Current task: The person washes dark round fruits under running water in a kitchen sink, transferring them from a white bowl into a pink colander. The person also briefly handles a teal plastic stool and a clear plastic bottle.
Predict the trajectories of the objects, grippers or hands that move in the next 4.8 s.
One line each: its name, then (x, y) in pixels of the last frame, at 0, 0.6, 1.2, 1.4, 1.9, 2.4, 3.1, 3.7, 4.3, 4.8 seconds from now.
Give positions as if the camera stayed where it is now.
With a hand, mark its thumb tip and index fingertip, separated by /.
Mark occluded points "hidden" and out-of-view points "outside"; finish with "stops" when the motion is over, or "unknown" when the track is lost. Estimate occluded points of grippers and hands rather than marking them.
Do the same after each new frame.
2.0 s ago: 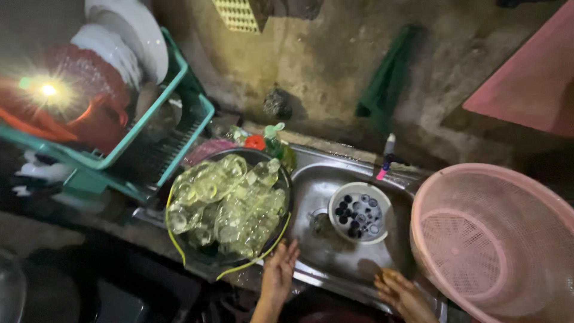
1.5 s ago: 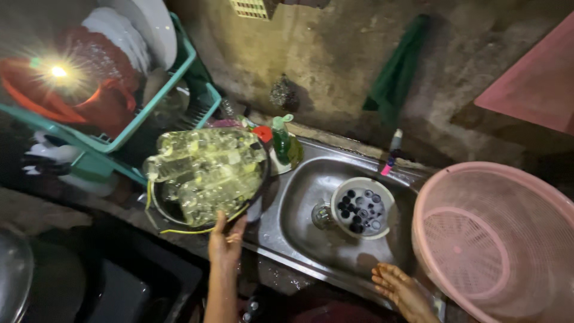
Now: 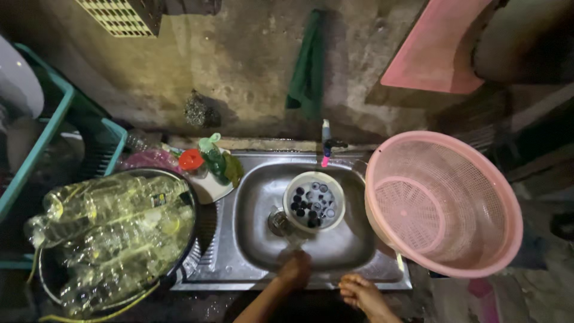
black tap handle: (335, 144) (335, 144) (335, 144) (339, 153) stops
left hand: (309, 271)/(307, 264) (311, 257)/(309, 250) (304, 240)/(300, 236) (309, 237)/(305, 235) (304, 214)/(303, 211) (308, 216)/(307, 208) (312, 209)/(319, 210) (312, 193)/(315, 197) (309, 203)/(310, 210) (317, 206)/(313, 209)
right hand: (347, 282)/(342, 279) (322, 244)/(320, 229) (324, 241)/(320, 230) (330, 172)/(338, 162) (334, 164)/(346, 154) (314, 219)/(314, 216) (316, 210)/(322, 201) (344, 175)/(347, 170) (352, 155)/(352, 151) (344, 167)/(346, 164)

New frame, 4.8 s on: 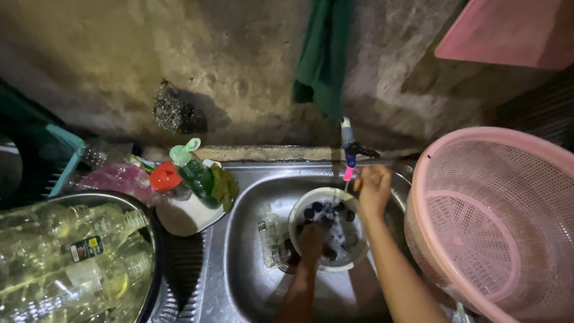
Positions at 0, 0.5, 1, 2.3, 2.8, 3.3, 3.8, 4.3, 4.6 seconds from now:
left hand: (328, 226)/(323, 230) (321, 217)/(321, 216) (336, 188)/(337, 180) (347, 254)/(345, 242) unknown
right hand: (366, 172)/(369, 168) (334, 222)/(340, 216) (367, 177)/(379, 164) (356, 240)/(354, 234) (481, 317)/(480, 300) outside unknown

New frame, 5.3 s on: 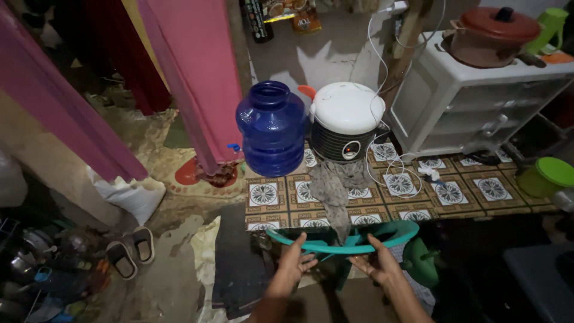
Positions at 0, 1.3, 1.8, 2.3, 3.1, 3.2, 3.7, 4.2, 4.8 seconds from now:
teal plastic chair: (341, 246) (339, 292) (331, 308) outside outside outside outside outside outside
left hand: (304, 235)/(302, 239) (310, 289)/(313, 288) (291, 306)/(296, 310) (296, 322)/outside outside outside outside outside outside
right hand: (370, 236)/(361, 244) outside outside outside outside outside outside outside outside

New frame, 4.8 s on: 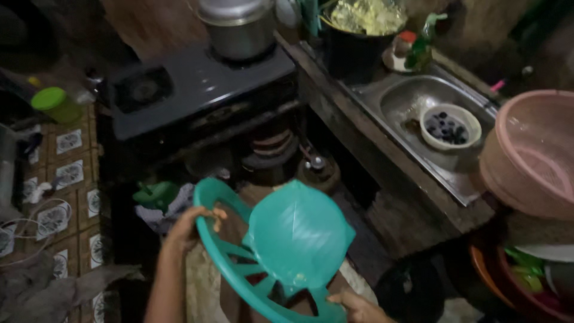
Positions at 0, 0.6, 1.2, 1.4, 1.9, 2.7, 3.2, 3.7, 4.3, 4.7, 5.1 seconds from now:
teal plastic chair: (283, 251) (292, 248) (282, 253) (278, 252) (282, 227) (282, 227) (282, 227) hidden hidden hidden hidden
left hand: (209, 212)/(222, 217) (220, 200)/(233, 205) (202, 207)/(205, 210) (197, 215)/(195, 217) (296, 204)/(292, 181) (442, 150)/(447, 123) (467, 149)/(476, 123) (473, 125)/(480, 104) (466, 103)/(478, 86) (484, 76)/(496, 63) (486, 85)/(488, 74)
right hand: (337, 308)/(332, 298) (320, 308)/(318, 299) (297, 318)/(298, 307) (295, 319)/(295, 309) (385, 227)/(398, 208) (487, 172)/(520, 151) (486, 170)/(515, 151) (475, 141)/(495, 126) (468, 116)/(489, 105) (483, 91)/(506, 82) (485, 91)/(508, 85)

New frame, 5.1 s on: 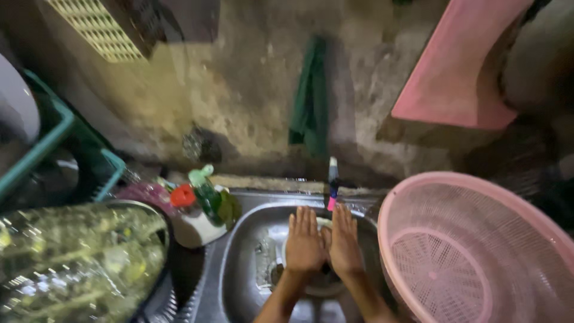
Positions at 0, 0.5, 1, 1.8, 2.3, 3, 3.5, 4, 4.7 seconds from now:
black tap handle: (340, 183) (340, 183) (352, 192) (350, 187) stops
small dark round cap: hidden hidden hidden hidden hidden (332, 282) (331, 245) stops
left hand: (325, 231)/(311, 211) (327, 263)/(315, 239) (316, 263)/(304, 239) (315, 303)/(312, 290) outside/(316, 322) outside/(317, 314) (308, 261)/(315, 254) (307, 251)/(318, 243) (311, 252)/(319, 248)
right hand: (326, 231)/(339, 208) (337, 237)/(349, 218) (358, 197)/(364, 192) (319, 289)/(324, 284) (328, 311)/(328, 303) (328, 297)/(330, 280) (326, 260)/(332, 245) (323, 246)/(324, 240) (327, 252)/(331, 243)

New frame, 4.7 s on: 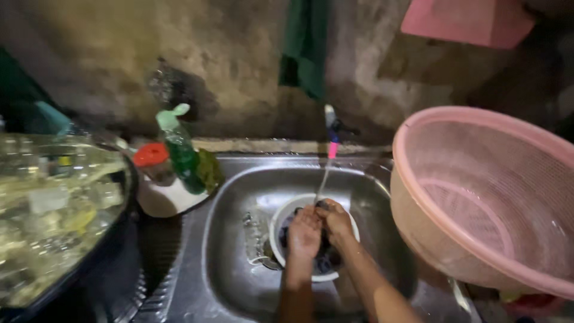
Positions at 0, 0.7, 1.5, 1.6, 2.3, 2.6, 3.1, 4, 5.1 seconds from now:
small dark round cap: (321, 205) (322, 207) (320, 202) (319, 198) (318, 194) (317, 200) (391, 159) (444, 207) (444, 207)
small dark round cap: hidden hidden hidden hidden hidden hidden hidden (326, 235) (321, 200)
left hand: (300, 210)/(310, 206) (307, 212)/(316, 206) (309, 201)/(315, 201) (310, 195)/(315, 198) (307, 195)/(312, 195) (307, 194)/(312, 194) (309, 191)/(314, 186) (317, 242)/(313, 238) (303, 206)/(302, 196)
right hand: (319, 210)/(323, 200) (320, 209)/(328, 197) (331, 196)/(322, 201) (329, 192)/(319, 198) (319, 197)/(321, 191) (325, 191)/(319, 202) (386, 180)/(391, 169) (325, 239)/(323, 232) (327, 197)/(326, 193)

